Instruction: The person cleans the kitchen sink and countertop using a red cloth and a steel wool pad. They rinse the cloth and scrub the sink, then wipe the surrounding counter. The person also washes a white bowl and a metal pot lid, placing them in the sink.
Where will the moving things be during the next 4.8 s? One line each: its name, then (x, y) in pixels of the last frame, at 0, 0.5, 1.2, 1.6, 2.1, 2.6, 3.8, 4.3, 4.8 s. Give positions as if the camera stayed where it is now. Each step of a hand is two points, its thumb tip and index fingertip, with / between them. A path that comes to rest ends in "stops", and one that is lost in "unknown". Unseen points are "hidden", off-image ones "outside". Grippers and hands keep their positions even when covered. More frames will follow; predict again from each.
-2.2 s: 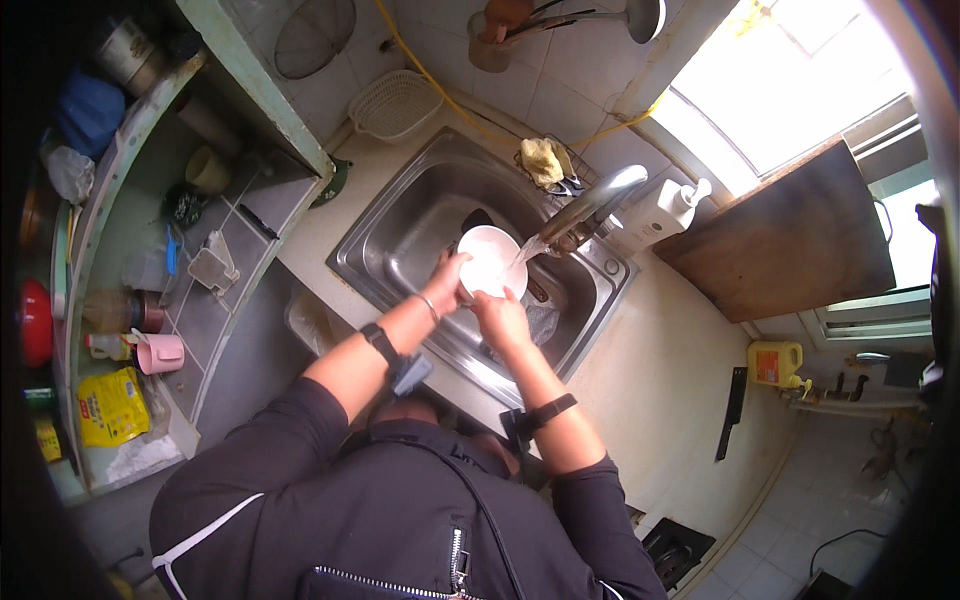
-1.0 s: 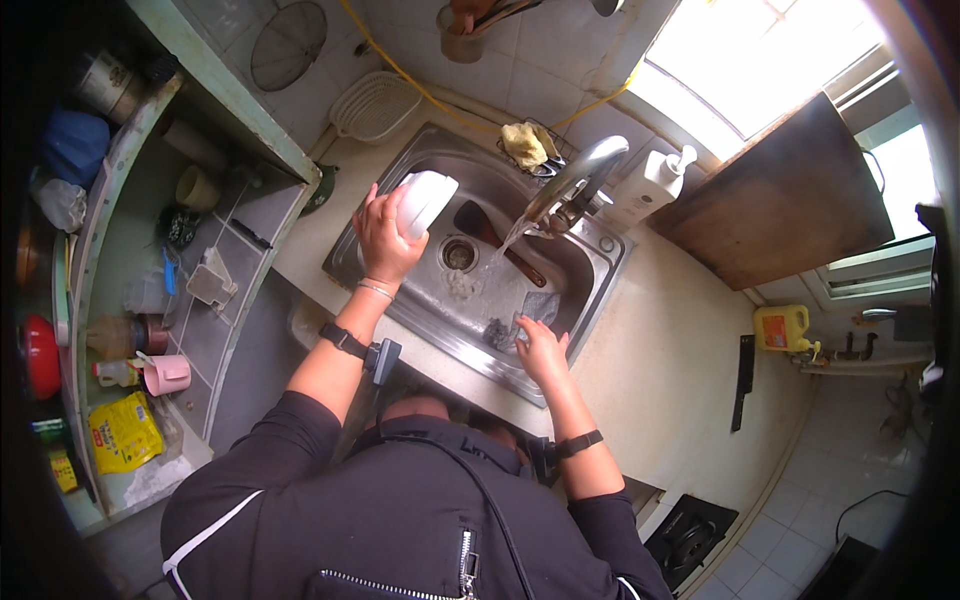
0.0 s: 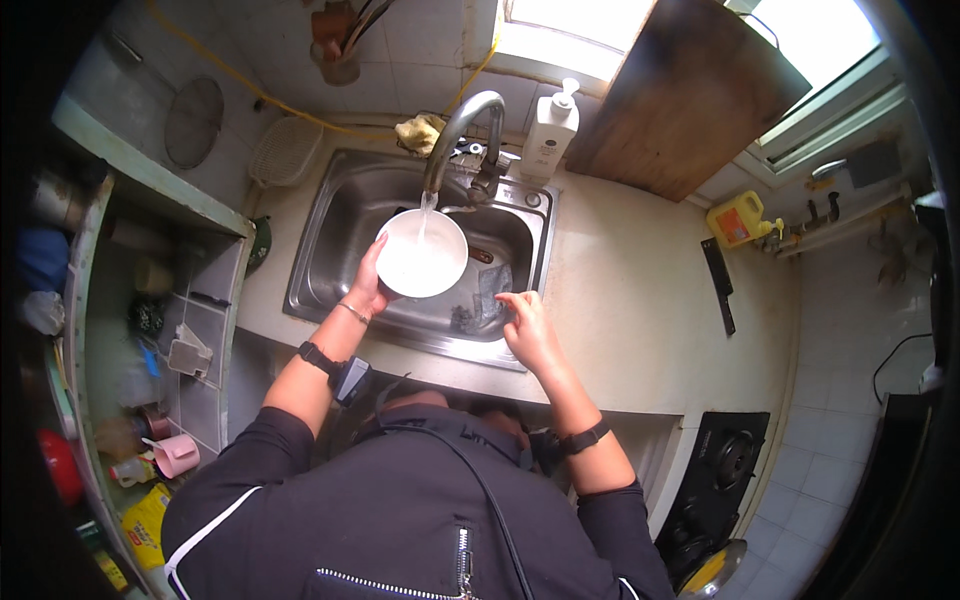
white bowl: (422, 252) (409, 229) (397, 219) (400, 237) (407, 246) (418, 251) (458, 252) (449, 260) (436, 269)
left hand: (385, 233)/(412, 236) (376, 211)/(404, 216) (363, 199)/(389, 205) (362, 220)/(390, 221) (370, 229)/(395, 229) (381, 232)/(405, 237) (412, 238)/(426, 238) (407, 244)/(427, 247) (398, 253)/(418, 255)
right hand: (511, 323)/(500, 294) (442, 231)/(443, 231) (429, 211)/(431, 217) (432, 233)/(440, 225) (439, 243)/(441, 237) (452, 244)/(445, 245) (499, 212)/(480, 231) (481, 209)/(474, 231) (472, 204)/(460, 230)

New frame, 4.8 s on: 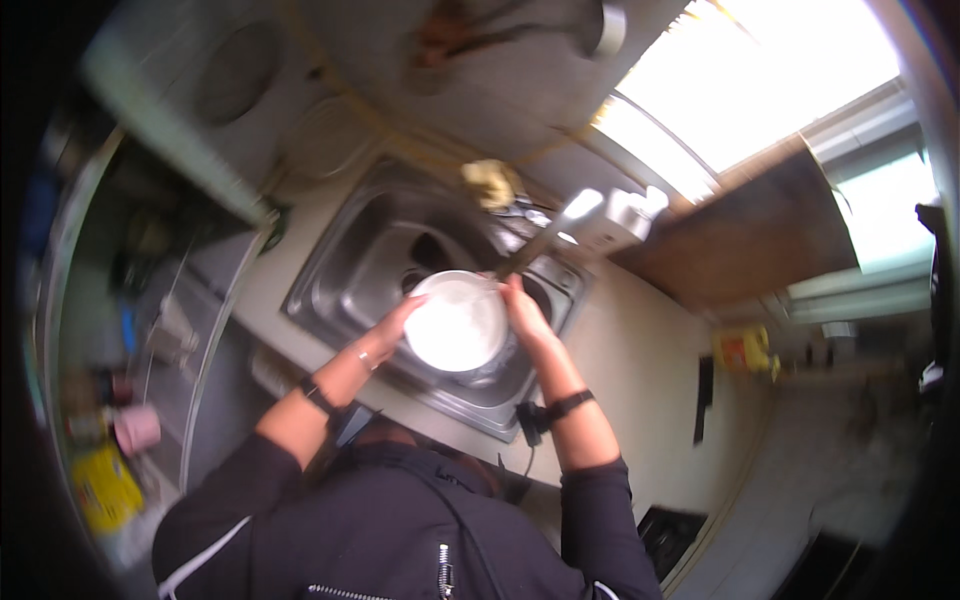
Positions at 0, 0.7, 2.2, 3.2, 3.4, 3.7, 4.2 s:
white bowl: (454, 321) (466, 338) outside outside outside outside (644, 574)
left hand: (423, 296)/(439, 300) (445, 298)/(462, 308) (716, 462)/(709, 450) (711, 452)/(701, 437) (708, 445)/(698, 429) (704, 486)/(698, 474) (644, 574)/(642, 551)
right hand: (512, 270)/(487, 285) (497, 363)/(501, 332) outside outside outside outside (647, 590)/(644, 572)

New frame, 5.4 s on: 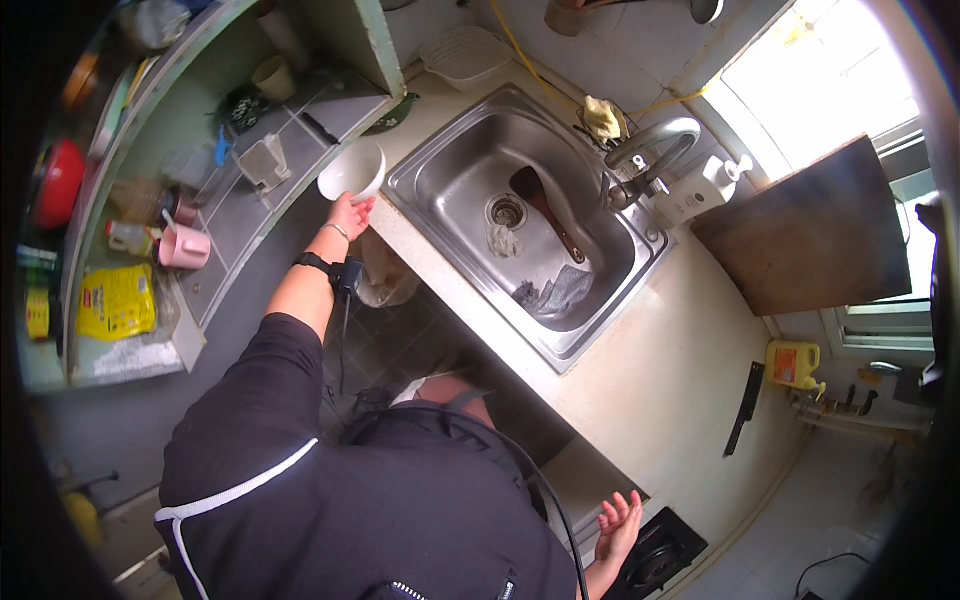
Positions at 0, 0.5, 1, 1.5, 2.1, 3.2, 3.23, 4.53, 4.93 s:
white bowl: (353, 171) (336, 155) hidden hidden hidden hidden hidden (337, 546) (337, 546)
left hand: (351, 192)/(367, 197) (336, 159)/(356, 179) (525, 209)/(544, 186) (603, 389)/(635, 380) outside/(489, 599) outside outside outside outside
right hand: (640, 506)/(634, 494) (608, 511)/(605, 499) (518, 550)/(534, 549) (354, 563)/(369, 574) (255, 523)/(259, 524) outside outside outside outside

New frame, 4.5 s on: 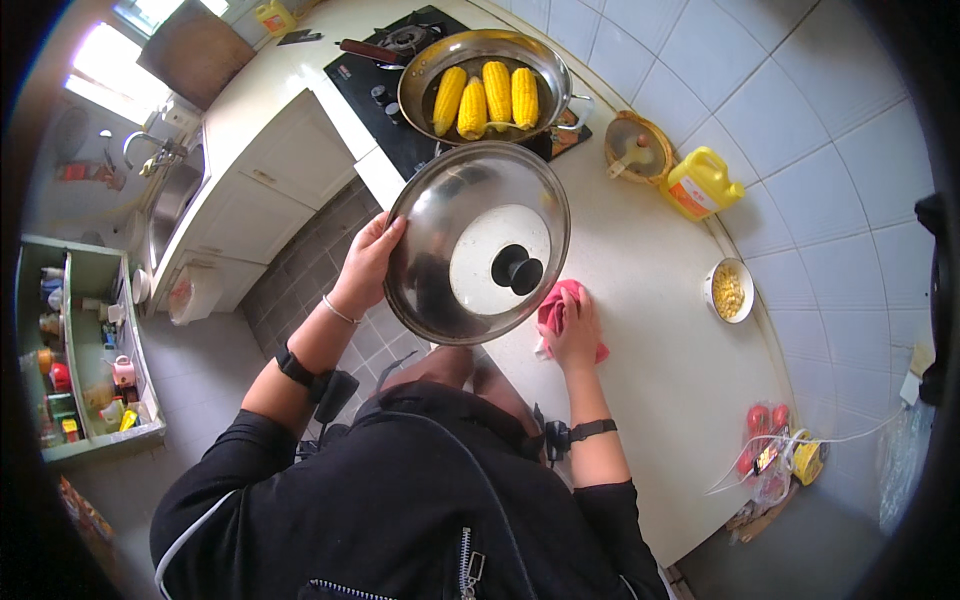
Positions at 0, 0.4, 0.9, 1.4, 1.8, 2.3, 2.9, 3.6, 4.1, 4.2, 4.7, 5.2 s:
metal pot lid with black knob: (478, 243) (513, 257) (535, 280) (549, 273) (548, 262) (577, 222) (575, 247) (552, 262) (541, 245) (545, 247) (551, 261) (561, 282)
red cloth: (567, 315) (619, 281) (610, 219) (636, 232) (626, 234) (573, 247) (575, 256) (636, 247) (576, 297) (593, 302) (548, 294) (637, 392)
left hand: (400, 217)/(412, 222) (466, 233)/(468, 244) (517, 259)/(521, 248) (514, 256)/(521, 245) (516, 255)/(527, 238) (554, 243)/(567, 213) (509, 241)/(517, 239) (505, 233)/(508, 240) (483, 214)/(486, 226) (489, 215)/(492, 227) (497, 224)/(506, 229) (509, 301)/(522, 300)
right hand: (554, 323)/(572, 292) (613, 293)/(633, 269) (609, 243)/(620, 216) (624, 250)/(634, 223) (617, 261)/(633, 234) (575, 275)/(588, 245) (556, 264)/(550, 240) (631, 262)/(644, 237) (576, 308)/(595, 291) (584, 308)/(606, 291) (509, 315)/(504, 303) (641, 394)/(651, 384)

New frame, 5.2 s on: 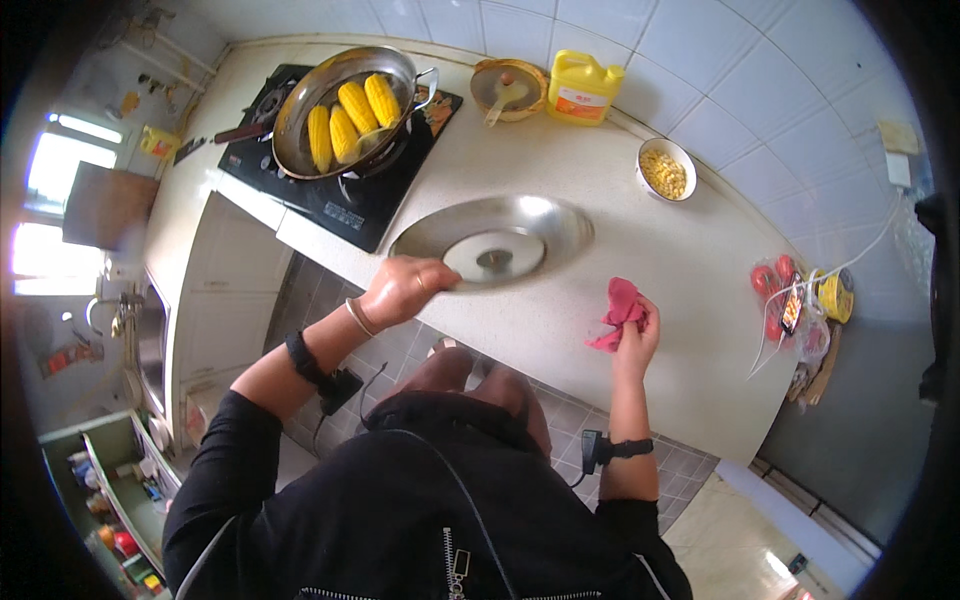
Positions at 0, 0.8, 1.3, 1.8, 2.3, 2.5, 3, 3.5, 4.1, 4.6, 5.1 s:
metal pot lid with black knob: (492, 244) (487, 274) (490, 279) (526, 282) (512, 242) (512, 239) (488, 248) (472, 239) (452, 229) (445, 236) (402, 247)
red cloth: (621, 312) (511, 320) (643, 317) (668, 331) (645, 340) (645, 341) (638, 326) (631, 329) (622, 335) (617, 319) (598, 335)
left hand: (442, 285)/(451, 278) (434, 317)/(441, 310) (417, 315)/(433, 306) (435, 315)/(453, 309) (432, 302)/(446, 278) (431, 301)/(444, 277) (399, 304)/(424, 291) (386, 297)/(407, 279) (369, 289)/(383, 270) (362, 292)/(372, 275) (334, 312)/(336, 315)
right hand: (626, 312)/(631, 298) (513, 316)/(507, 304) (686, 310)/(665, 286) (679, 330)/(662, 310) (681, 328)/(659, 305) (679, 329)/(658, 307) (666, 316)/(651, 299) (645, 324)/(643, 309) (631, 325)/(634, 312) (602, 331)/(623, 305) (595, 343)/(592, 331)

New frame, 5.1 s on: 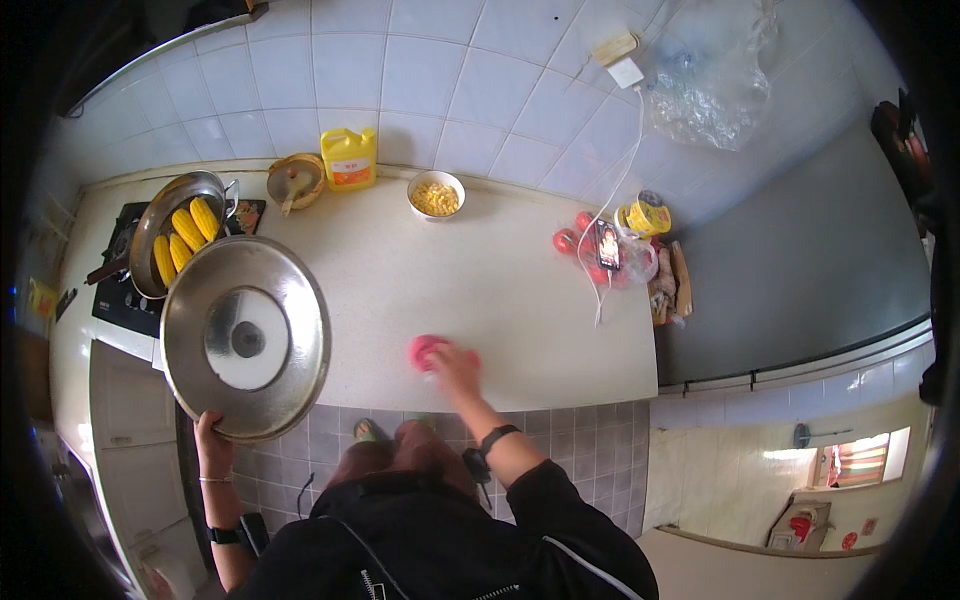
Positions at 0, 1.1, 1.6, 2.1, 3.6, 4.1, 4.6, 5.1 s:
metal pot lid with black knob: (246, 339) (251, 334) (246, 361) (257, 368) (280, 376) (276, 368) (274, 375) (279, 364)
red cloth: (437, 355) (490, 348) stops
smartphone with white charging cable: (607, 246) (607, 246) (608, 244) (599, 244) (574, 268) stops
left hand: (212, 412)/(214, 414) (243, 426)/(248, 428) (242, 453)/(246, 453) (248, 460)/(254, 461) (268, 466)/(272, 465) (263, 459)/(265, 458) (266, 467)/(269, 467) (268, 457)/(272, 457)
right hand: (440, 364)/(432, 355) (540, 343)/(539, 330) (599, 268)/(609, 263) (582, 260)/(615, 255) (596, 281)/(603, 282) (614, 277)/(606, 279) (623, 276)/(629, 265) (622, 295)/(628, 289)

